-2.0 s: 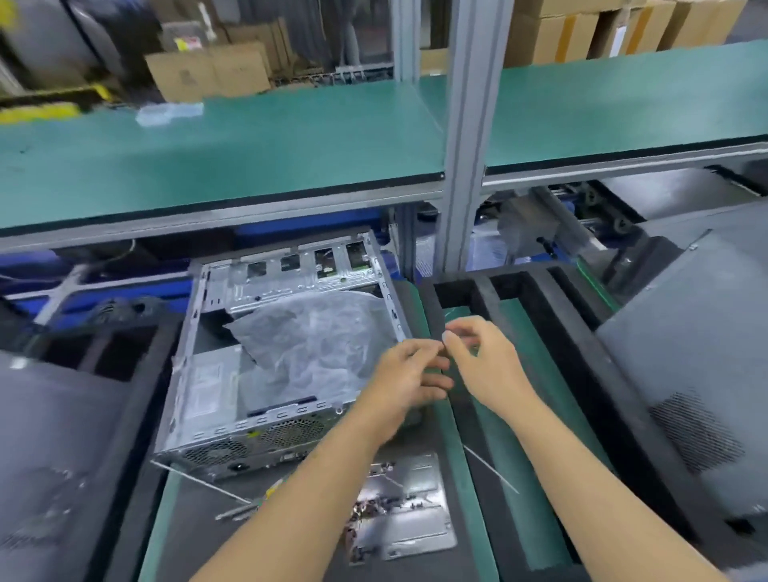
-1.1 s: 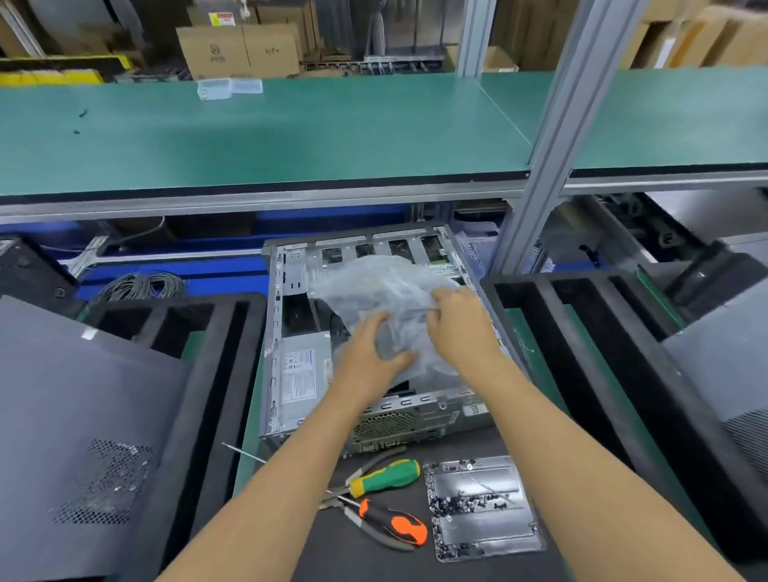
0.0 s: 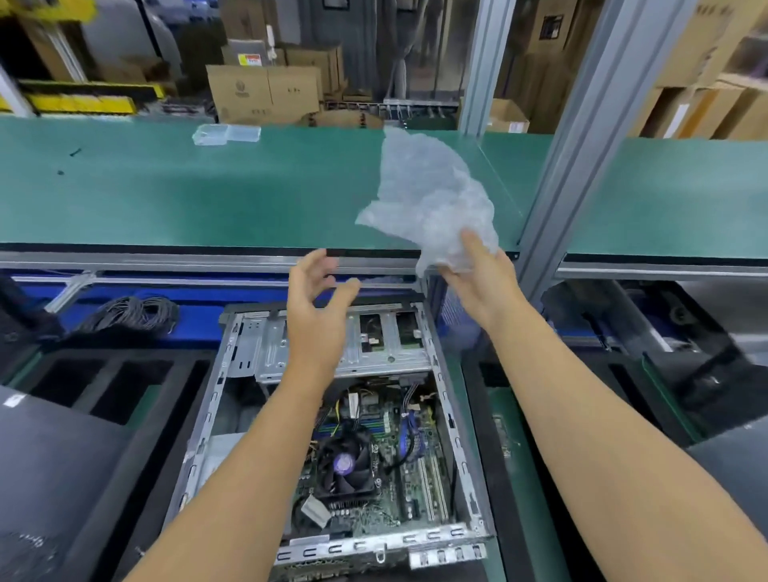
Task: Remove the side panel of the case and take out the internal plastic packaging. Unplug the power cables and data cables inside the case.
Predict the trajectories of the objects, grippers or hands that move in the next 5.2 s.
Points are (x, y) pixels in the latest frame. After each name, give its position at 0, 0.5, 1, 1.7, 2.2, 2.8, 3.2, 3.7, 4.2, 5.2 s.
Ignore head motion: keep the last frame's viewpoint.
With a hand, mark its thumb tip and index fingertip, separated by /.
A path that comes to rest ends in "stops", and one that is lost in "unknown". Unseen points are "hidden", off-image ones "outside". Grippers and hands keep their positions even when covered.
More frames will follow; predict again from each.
translucent white plastic bag: (430, 202) (477, 160) (461, 197) stops
black and yellow power cable bundle: (342, 408) (342, 408) (342, 408) (342, 408) (342, 408) (342, 408) (342, 408) (342, 408) (342, 408) (327, 399)
left hand: (352, 280)/(331, 253) (337, 337)/(332, 323) (327, 368)/(333, 363) (375, 480)/(362, 495) (367, 496)/(370, 502) (360, 457)/(357, 465) (355, 455)/(353, 462) (351, 451)/(347, 465) (341, 444)/(341, 453) (328, 408)/(330, 416)
right hand: (460, 233)/(457, 231) (470, 226)/(476, 226) (463, 274)/(468, 263) (401, 475)/(394, 486) (412, 483)/(396, 487) (399, 475)/(387, 471) (398, 472)/(386, 469) (379, 475)/(375, 474) (378, 465)/(381, 472) (401, 491)/(396, 498)

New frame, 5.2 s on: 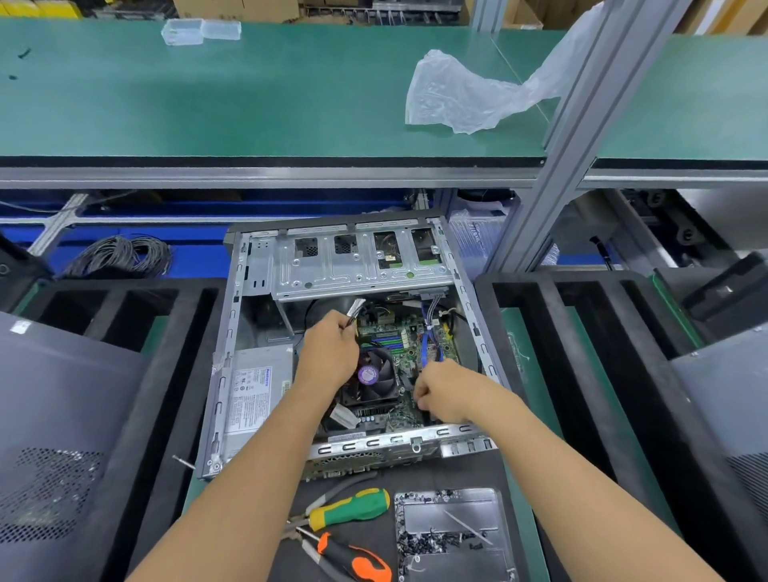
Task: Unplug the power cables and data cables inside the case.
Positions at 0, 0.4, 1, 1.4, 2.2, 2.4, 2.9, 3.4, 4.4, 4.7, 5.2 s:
blue SATA data cable: (431, 346) (431, 346) (431, 346) (431, 346) (422, 321) (420, 316) (423, 338) (429, 327) stops
left hand: (349, 323)/(352, 331) (364, 338)/(364, 341) (369, 338)/(369, 347) (368, 337)/(365, 349) (396, 374)/(372, 341) (389, 378)/(371, 346) (373, 341)/(359, 325) (446, 383)/(464, 379) (465, 405)/(460, 414) (470, 403)/(457, 411) (440, 375)/(457, 360)
right hand: (425, 396)/(420, 403) (402, 415)/(413, 420) (395, 413)/(410, 431) (405, 403)/(401, 405) (416, 374)/(404, 363) (432, 370)/(421, 368) (453, 373)/(435, 380) (544, 325)/(524, 319) (480, 333)/(481, 311) (483, 321)/(488, 306) (497, 315)/(494, 309)

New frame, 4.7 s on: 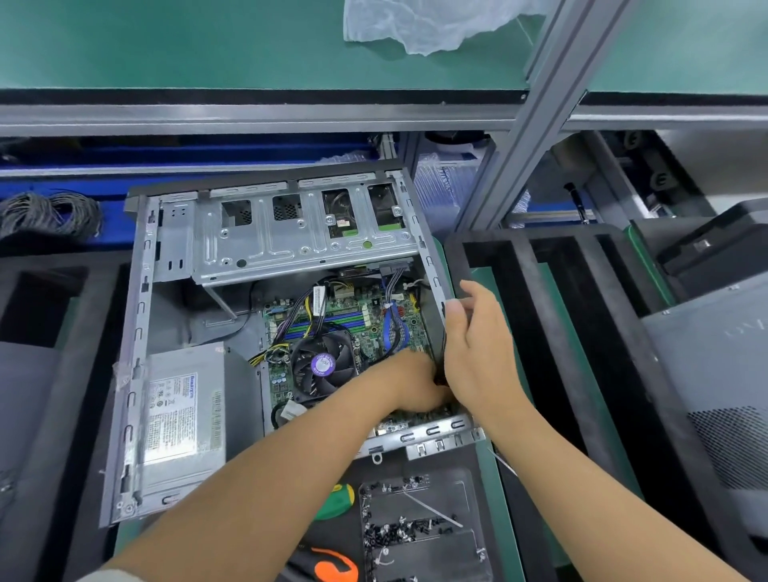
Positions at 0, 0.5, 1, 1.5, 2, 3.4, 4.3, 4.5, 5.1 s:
blue SATA data cable: (394, 328) (394, 328) (394, 328) (394, 328) (394, 328) (394, 328) (391, 300) (380, 315) (385, 329)
left hand: (439, 386)/(425, 396) (406, 357)/(424, 338) (410, 300)/(418, 301) (420, 299)/(415, 295) (418, 302)/(412, 294) (414, 301)/(423, 306) (414, 329)/(421, 337) (374, 359)/(393, 364) (355, 359)/(336, 316)
right hand: (453, 302)/(459, 280) (470, 294)/(466, 285) (465, 295)/(459, 288) (459, 297)/(455, 289) (457, 297)/(454, 290) (454, 297)/(453, 292) (444, 325)/(433, 313) (408, 329)/(408, 327) (413, 310)/(409, 309)

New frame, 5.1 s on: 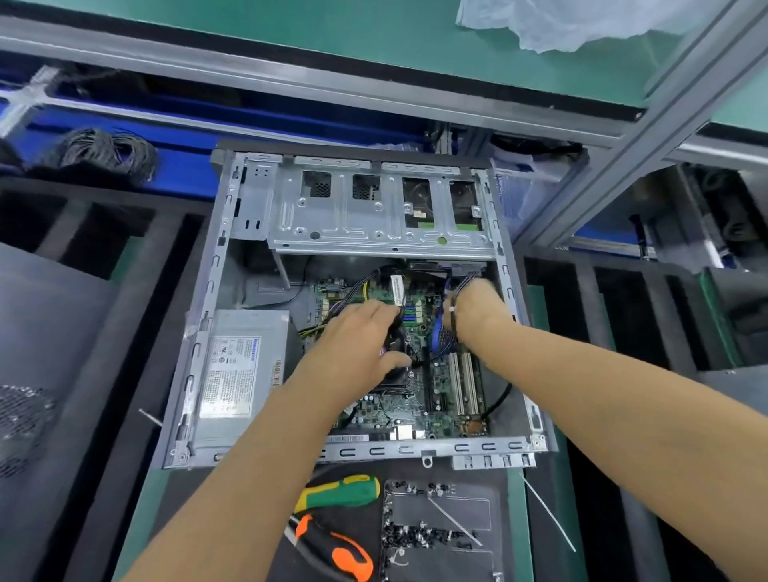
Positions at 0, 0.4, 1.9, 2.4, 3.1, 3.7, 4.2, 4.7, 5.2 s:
blue SATA data cable: (440, 330) (437, 329) (454, 301) stops
left hand: (411, 354)/(396, 307) (398, 384)/(391, 308) (371, 311)/(396, 313) (349, 284)/(354, 278) (369, 284)/(368, 268) unknown
right hand: (471, 316)/(463, 314) (465, 313)/(452, 301) (425, 331)/(415, 328) (392, 346)/(401, 323) (415, 349)/(417, 324) (415, 346)/(417, 319) stops

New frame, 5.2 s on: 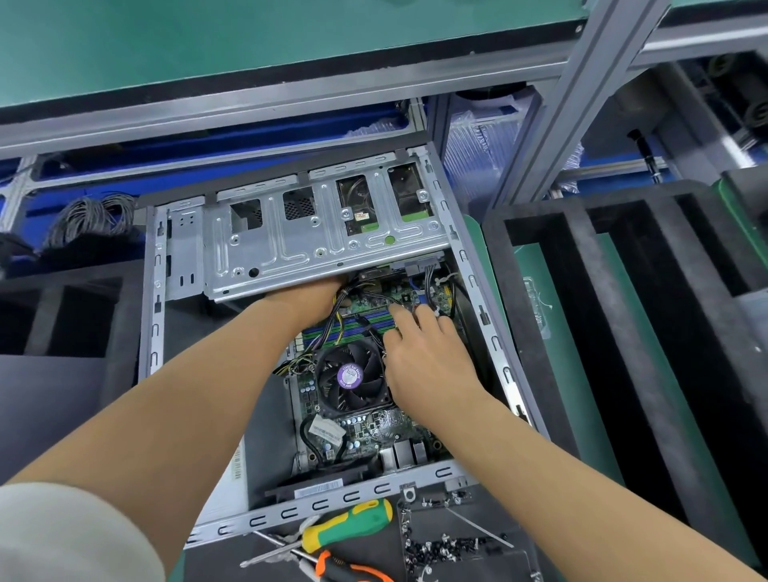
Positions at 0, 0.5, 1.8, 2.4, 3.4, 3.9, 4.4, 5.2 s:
black and yellow power cable bundle: (332, 310) (327, 309) (348, 302) (348, 300) (361, 296) (366, 296) stops
right hand: (391, 355)/(389, 324) (391, 355)/(390, 327) (391, 360)/(388, 326) (392, 359)/(388, 329) (381, 345)/(372, 317) (382, 346)/(372, 312) stops

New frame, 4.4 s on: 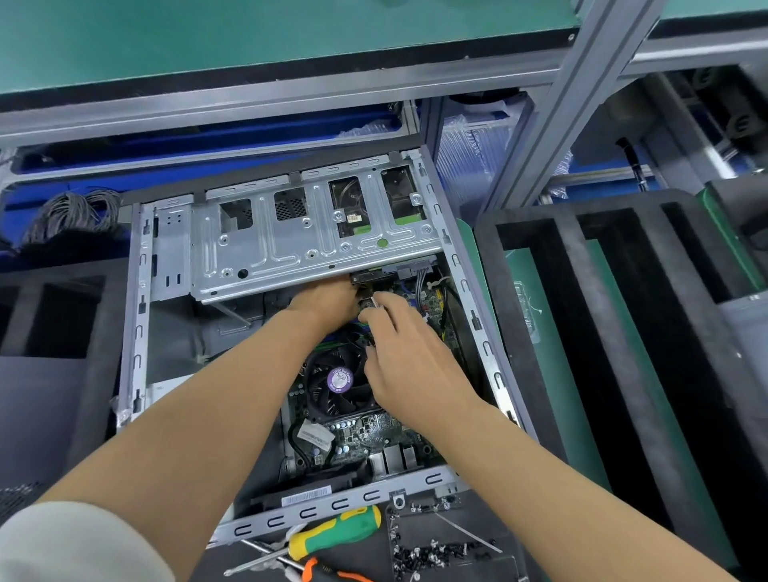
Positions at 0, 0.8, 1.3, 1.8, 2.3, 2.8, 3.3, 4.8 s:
black and yellow power cable bundle: (359, 300) (359, 300) (338, 300) (320, 300) (306, 315) (306, 301) (295, 306) (280, 333)
blue SATA data cable: (414, 305) (414, 305) (414, 305) (414, 305) (414, 305) (408, 313) (400, 322) hidden
right hand: (374, 350)/(365, 314) (376, 350)/(367, 313) (364, 359)/(354, 313) (358, 356)/(352, 327) (327, 298)/(322, 318) (366, 300)/(359, 287) (400, 330)/(399, 315) (431, 264)/(407, 287)

